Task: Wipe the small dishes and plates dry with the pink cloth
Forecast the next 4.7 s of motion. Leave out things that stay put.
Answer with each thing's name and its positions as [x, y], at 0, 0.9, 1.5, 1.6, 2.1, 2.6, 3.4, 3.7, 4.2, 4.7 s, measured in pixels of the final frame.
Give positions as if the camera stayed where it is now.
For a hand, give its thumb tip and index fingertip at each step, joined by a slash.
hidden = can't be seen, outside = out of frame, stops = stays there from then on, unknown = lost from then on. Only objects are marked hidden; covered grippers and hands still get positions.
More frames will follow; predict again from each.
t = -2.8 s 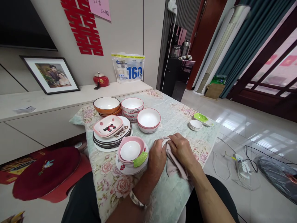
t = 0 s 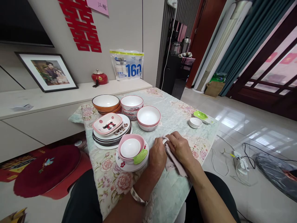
pink cloth: [174, 160] [175, 160] [180, 160] [178, 162] [178, 166] [175, 166] [179, 164] [177, 163] stops
left hand: [162, 144]/[165, 143] [161, 141]/[164, 141] [163, 139]/[162, 132] [162, 136]/[163, 132] [162, 136]/[165, 132] [163, 136]/[166, 132] [165, 143]/[167, 142] [162, 141]/[163, 140] [161, 142]/[164, 142] [163, 143]/[166, 143]
right hand: [169, 140]/[165, 140] [167, 137]/[169, 143] [175, 136]/[173, 139] [172, 139]/[171, 141] [165, 144]/[164, 147] [166, 140]/[164, 141] [169, 140]/[164, 141] [169, 139]/[168, 144] [169, 138]/[167, 140] [171, 138]/[167, 138]

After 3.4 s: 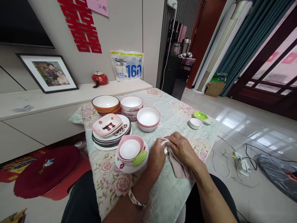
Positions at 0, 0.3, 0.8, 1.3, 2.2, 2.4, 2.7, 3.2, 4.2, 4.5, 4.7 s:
left hand: [165, 144]/[166, 143] [161, 143]/[162, 142] [161, 143]/[164, 144] [163, 144]/[166, 145] [166, 145]/[164, 135] unknown
right hand: [169, 142]/[164, 142] [168, 141]/[168, 145] [168, 139]/[167, 141] [170, 140]/[167, 139] [170, 139]/[168, 140] [166, 140]/[165, 140] [165, 147]/[163, 151] [164, 144]/[160, 146] [169, 142]/[167, 144] [163, 146]/[159, 149] [168, 146]/[167, 151]

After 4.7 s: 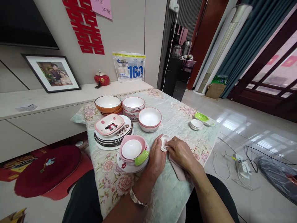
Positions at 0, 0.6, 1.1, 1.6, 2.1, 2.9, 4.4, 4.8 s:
left hand: [160, 138]/[163, 134] [159, 137]/[163, 134] [164, 146]/[164, 136] [165, 146]/[168, 141] [162, 141]/[164, 143] [162, 142]/[164, 143] [164, 143]/[164, 138] [165, 139]/[168, 134]
right hand: [169, 146]/[168, 151] [170, 147]/[167, 151] [173, 141]/[168, 140] [174, 140]/[170, 142] [169, 141]/[171, 147] [170, 141]/[171, 146] [174, 140]/[174, 146] [168, 141]/[165, 140]

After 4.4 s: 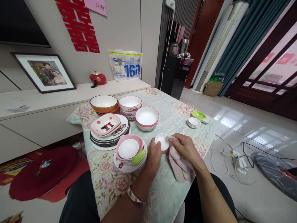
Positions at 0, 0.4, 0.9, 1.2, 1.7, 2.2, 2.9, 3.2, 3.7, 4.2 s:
pink cloth: [180, 165] [175, 169] [175, 168] [175, 169] [175, 171] [176, 166] stops
left hand: [161, 142]/[161, 137] [162, 138]/[165, 133] [160, 136]/[164, 133] [160, 137]/[163, 133] [161, 137]/[164, 134] [164, 141]/[163, 135] [162, 143]/[163, 135] [161, 144]/[165, 143] [161, 143]/[164, 142] [159, 141]/[161, 141]
right hand: [171, 139]/[172, 145] [165, 139]/[162, 139] [169, 142]/[166, 142] [163, 143]/[158, 144] [165, 141]/[161, 141] [174, 141]/[172, 143] [168, 139]/[166, 143] [170, 139]/[164, 137] [169, 138]/[166, 141] [165, 139]/[167, 145]

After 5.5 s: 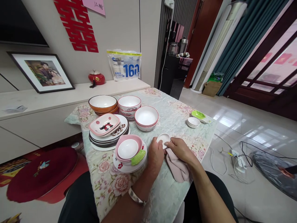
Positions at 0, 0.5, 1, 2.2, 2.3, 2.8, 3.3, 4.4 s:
small white dish: [163, 141] [163, 142] [165, 142] [163, 142] [163, 142] [164, 144] [165, 143] [172, 134]
left hand: [161, 141]/[162, 142] [162, 138]/[163, 133] [161, 136]/[164, 132] [158, 136]/[162, 133] [157, 136]/[161, 133] [161, 145]/[163, 135] [160, 143]/[164, 142] [167, 141]/[167, 142]
right hand: [167, 142]/[171, 149] [170, 140]/[167, 139] [168, 144]/[166, 146] [168, 145]/[167, 148] [171, 142]/[170, 144] [168, 139]/[167, 143] [170, 138]/[167, 140] [178, 130]/[176, 134]

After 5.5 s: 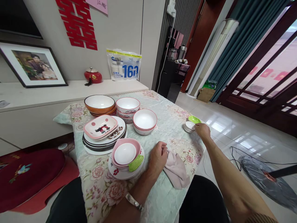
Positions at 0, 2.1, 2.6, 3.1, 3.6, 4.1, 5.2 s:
small white dish: [125, 154] [128, 152] [160, 136] [157, 142] [156, 143] [160, 144] [158, 144]
right hand: [196, 128]/[194, 127] [134, 142]/[136, 144] [164, 131]/[168, 137] [166, 142]/[165, 145] [170, 145]/[169, 146] [162, 142]/[160, 139] [165, 139]/[161, 137]

